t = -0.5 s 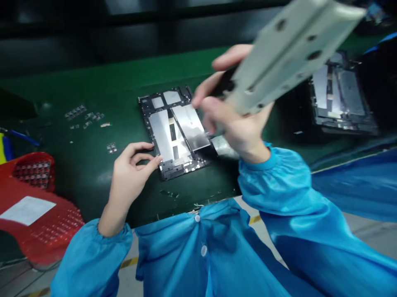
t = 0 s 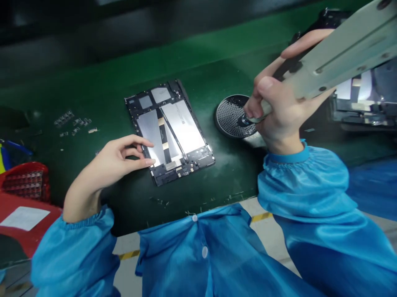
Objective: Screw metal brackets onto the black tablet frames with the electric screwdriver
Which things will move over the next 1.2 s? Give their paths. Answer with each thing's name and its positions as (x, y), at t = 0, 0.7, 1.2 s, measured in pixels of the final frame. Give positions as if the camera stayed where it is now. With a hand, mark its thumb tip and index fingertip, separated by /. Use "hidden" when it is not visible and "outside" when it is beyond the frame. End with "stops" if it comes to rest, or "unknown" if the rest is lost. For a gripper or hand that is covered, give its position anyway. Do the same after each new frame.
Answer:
white electric screwdriver: (332, 59) (279, 85) (91, 174)
right hand: (256, 85)/(279, 56) (244, 86)/(273, 47) (79, 165)/(56, 164)

